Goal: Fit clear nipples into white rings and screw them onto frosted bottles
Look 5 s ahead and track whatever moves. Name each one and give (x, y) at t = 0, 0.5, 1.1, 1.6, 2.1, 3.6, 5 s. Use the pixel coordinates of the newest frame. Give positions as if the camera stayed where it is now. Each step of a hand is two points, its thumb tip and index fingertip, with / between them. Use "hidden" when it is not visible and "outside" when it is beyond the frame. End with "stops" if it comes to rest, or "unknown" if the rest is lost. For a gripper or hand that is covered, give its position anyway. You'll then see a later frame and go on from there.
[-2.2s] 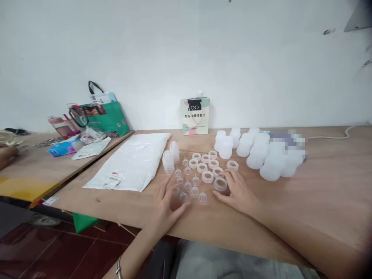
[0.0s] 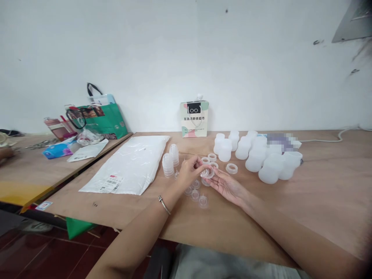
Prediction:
white screw ring: (208, 172) (208, 172) (210, 172) (210, 171) (212, 177) (220, 170) (204, 160)
clear nipple: (206, 170) (206, 171) (210, 172) (210, 171) (212, 177) (213, 169) (199, 159)
frosted bottle: (225, 150) (225, 150) (225, 150) (225, 150) (225, 150) (225, 150) (223, 169)
left hand: (210, 166)/(202, 168) (211, 168)/(203, 159) (218, 185)/(221, 165) (217, 182)/(215, 166) (220, 186)/(215, 174) (218, 176)/(222, 164) (208, 163)/(206, 155)
right hand: (213, 169)/(209, 168) (212, 172)/(210, 169) (212, 175)/(209, 170) (214, 174)/(213, 173) (210, 177)/(213, 177) (219, 170)/(217, 166) (220, 176)/(224, 161)

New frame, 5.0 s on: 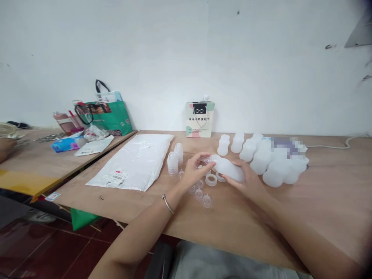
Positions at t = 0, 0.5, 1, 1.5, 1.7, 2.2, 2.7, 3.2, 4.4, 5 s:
white screw ring: (210, 160) (215, 164) (215, 159) (216, 161) (215, 160) (213, 159) (212, 157) (210, 162) (229, 160) (215, 164)
clear nipple: (205, 159) (209, 162) (211, 155) (212, 156) (211, 155) (209, 155) (209, 153) (207, 156) (229, 156) (212, 158)
frosted bottle: (228, 170) (231, 174) (229, 175) (228, 178) (228, 179) (223, 175) (222, 173) (221, 180) (228, 177) (221, 177)
clear dome cap: (172, 158) (172, 158) (172, 158) (172, 158) (172, 158) (172, 158) (172, 158) (172, 158) (174, 157) (209, 155)
left hand: (215, 163)/(212, 155) (218, 170)/(217, 158) (216, 167)/(207, 146) (215, 164)/(217, 158) (214, 163)/(217, 157) (212, 160)/(213, 155) (211, 160)/(215, 152) (215, 163)/(220, 162) (180, 162)/(176, 156) (215, 163)/(210, 149)
right hand: (225, 177)/(229, 162) (228, 181)/(226, 168) (231, 177)/(225, 168) (227, 174)/(223, 173) (229, 170)/(218, 173) (222, 175)/(219, 168) (217, 180)/(220, 168) (215, 186)/(212, 174) (218, 177)/(219, 170) (215, 182)/(215, 172)

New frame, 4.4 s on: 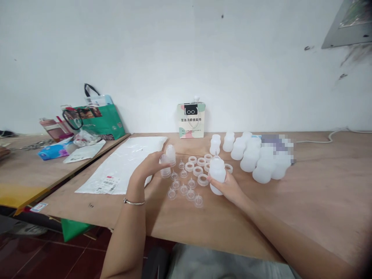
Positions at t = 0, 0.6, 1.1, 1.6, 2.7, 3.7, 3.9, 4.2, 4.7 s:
white screw ring: (217, 160) (202, 164) (208, 163) (207, 163) (194, 133) stops
clear nipple: (217, 156) (199, 158) (206, 160) (206, 159) (194, 128) stops
frosted bottle: (217, 176) (210, 177) (213, 177) (213, 177) (193, 141) stops
clear dome cap: (164, 160) (196, 156) (206, 160) (205, 161) (194, 129) stops
white screw ring: (203, 180) (203, 180) (203, 180) (203, 180) (203, 180) (212, 161) (211, 166) (210, 171) (210, 173)
clear nipple: hidden hidden hidden hidden hidden hidden hidden (192, 181) (201, 163)
left hand: (172, 163)/(168, 158) (203, 163)/(199, 149) (210, 170)/(211, 153) (208, 169)/(208, 151) (183, 160)/(189, 153) (199, 174)/(194, 172) (197, 184)/(194, 175) (195, 188)/(195, 181) (199, 163)/(203, 159)
right hand: (208, 176)/(210, 170) (204, 182)/(205, 172) (206, 181)/(206, 166) (206, 182)/(207, 168) (190, 142)/(196, 133) (217, 162)/(213, 162) (216, 167)/(211, 165) (215, 170)/(205, 169) (214, 169)/(207, 170)

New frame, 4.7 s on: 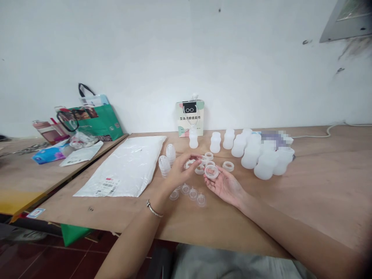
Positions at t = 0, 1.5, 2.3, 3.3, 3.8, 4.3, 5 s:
white screw ring: (212, 171) (210, 171) (207, 169) (206, 171) (205, 170) (203, 166) (200, 160)
clear nipple: (203, 161) (210, 169) (208, 169) (207, 171) (204, 168) (201, 165) (197, 157)
frosted bottle: (215, 142) (215, 142) (215, 142) (215, 142) (215, 142) (214, 140) (218, 169)
left hand: (200, 162)/(204, 157) (212, 181)/(212, 166) (213, 177)/(211, 164) (211, 178)/(208, 167) (210, 177)/(211, 164) (210, 173)/(207, 162) (204, 160)/(204, 155)
right hand: (215, 167)/(208, 169) (213, 173)/(212, 170) (209, 173)/(210, 171) (212, 169)/(212, 172) (218, 157)/(217, 154) (210, 144)/(217, 140) (214, 175)/(215, 161)

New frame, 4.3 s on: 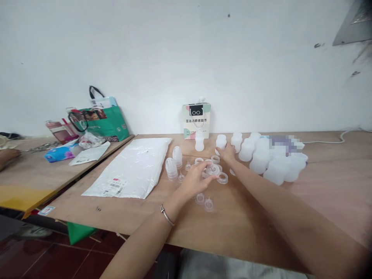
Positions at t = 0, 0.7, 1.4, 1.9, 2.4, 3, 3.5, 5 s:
white screw ring: (213, 170) (211, 164) (212, 165) (212, 164) (210, 164) (210, 163) (211, 164) (215, 162)
clear nipple: (209, 168) (205, 161) (207, 160) (207, 159) (205, 160) (205, 159) (206, 160) (211, 157)
frosted bottle: (221, 143) (227, 174) (226, 181) (224, 181) (225, 177) (225, 177) (226, 177) (228, 181)
left hand: (219, 177)/(215, 166) (214, 164)/(213, 159) (215, 167)/(216, 163) (210, 162)/(217, 158) (214, 165)/(208, 163) (213, 164)/(209, 163) (216, 166)/(210, 163) (212, 164)/(209, 154)
right hand: (216, 147)/(224, 143) (222, 180)/(224, 165) (223, 181)/(220, 177) (225, 179)/(217, 177) (223, 183)/(224, 169) (219, 184)/(224, 169) (222, 184)/(222, 168) (227, 184)/(220, 172)

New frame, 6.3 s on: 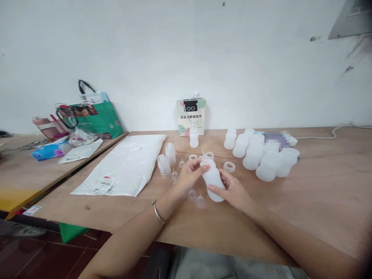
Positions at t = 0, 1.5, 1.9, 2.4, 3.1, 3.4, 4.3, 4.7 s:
white screw ring: (207, 164) (209, 161) (207, 165) (210, 165) (210, 161) (219, 141) (209, 132) (205, 129)
clear nipple: (205, 157) (208, 154) (204, 158) (207, 158) (207, 154) (219, 132) (209, 126) (205, 124)
frosted bottle: (214, 184) (214, 181) (215, 183) (217, 184) (216, 180) (216, 158) (208, 143) (205, 137)
clear dome cap: (163, 160) (165, 141) (203, 156) (207, 159) (208, 156) (220, 133) (209, 126) (205, 124)
left hand: (210, 165)/(213, 163) (170, 145)/(162, 132) (203, 161)/(203, 146) (207, 167)/(209, 151) (208, 164)/(208, 146) (187, 152)/(186, 136) (191, 156)/(191, 146) (190, 154)/(194, 156)
right hand: (210, 187)/(208, 172) (211, 185)/(208, 171) (209, 187)/(207, 173) (211, 183)/(209, 174) (211, 180)/(210, 170) (215, 155)/(216, 149) unknown

